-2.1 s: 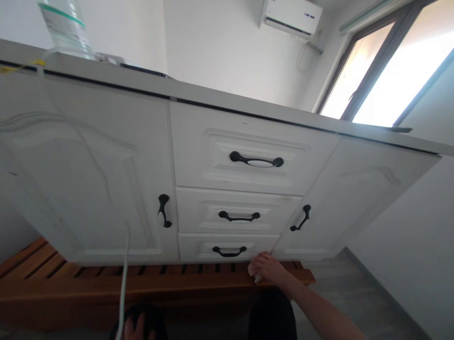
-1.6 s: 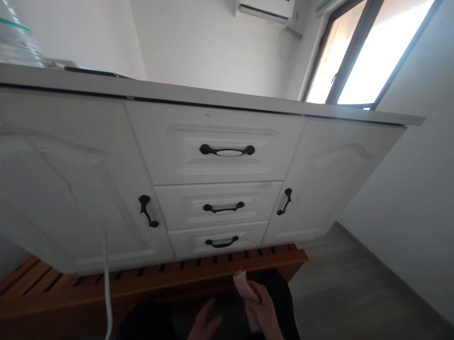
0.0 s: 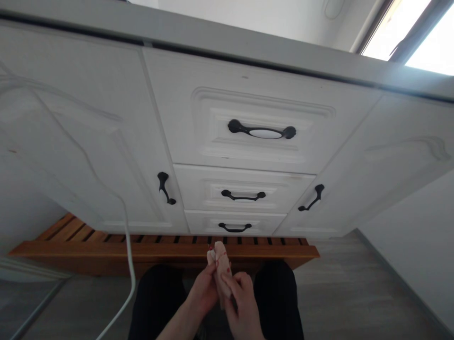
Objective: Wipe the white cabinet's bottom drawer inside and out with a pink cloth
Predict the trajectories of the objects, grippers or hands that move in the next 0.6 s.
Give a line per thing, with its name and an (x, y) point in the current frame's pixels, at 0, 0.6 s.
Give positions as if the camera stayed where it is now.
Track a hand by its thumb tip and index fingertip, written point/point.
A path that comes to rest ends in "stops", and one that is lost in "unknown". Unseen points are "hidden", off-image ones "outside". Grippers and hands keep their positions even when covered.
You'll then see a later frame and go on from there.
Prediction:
left hand: (222, 261)/(224, 260) (215, 248)/(224, 254)
right hand: (228, 295)/(221, 275) (223, 293)/(217, 296)

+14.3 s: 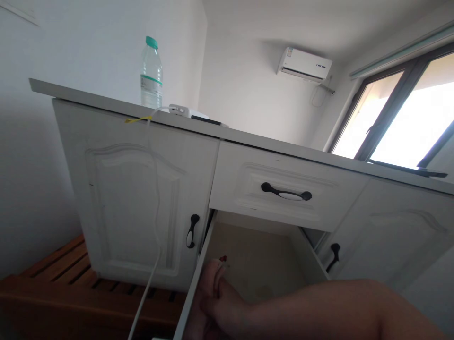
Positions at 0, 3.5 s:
pink cloth: (210, 283) (238, 221)
white drawer with black handle: (255, 279) (261, 250)
left hand: (241, 289)/(246, 283) (267, 268)/(271, 253)
right hand: (204, 312)/(204, 284) (240, 231)/(233, 217)

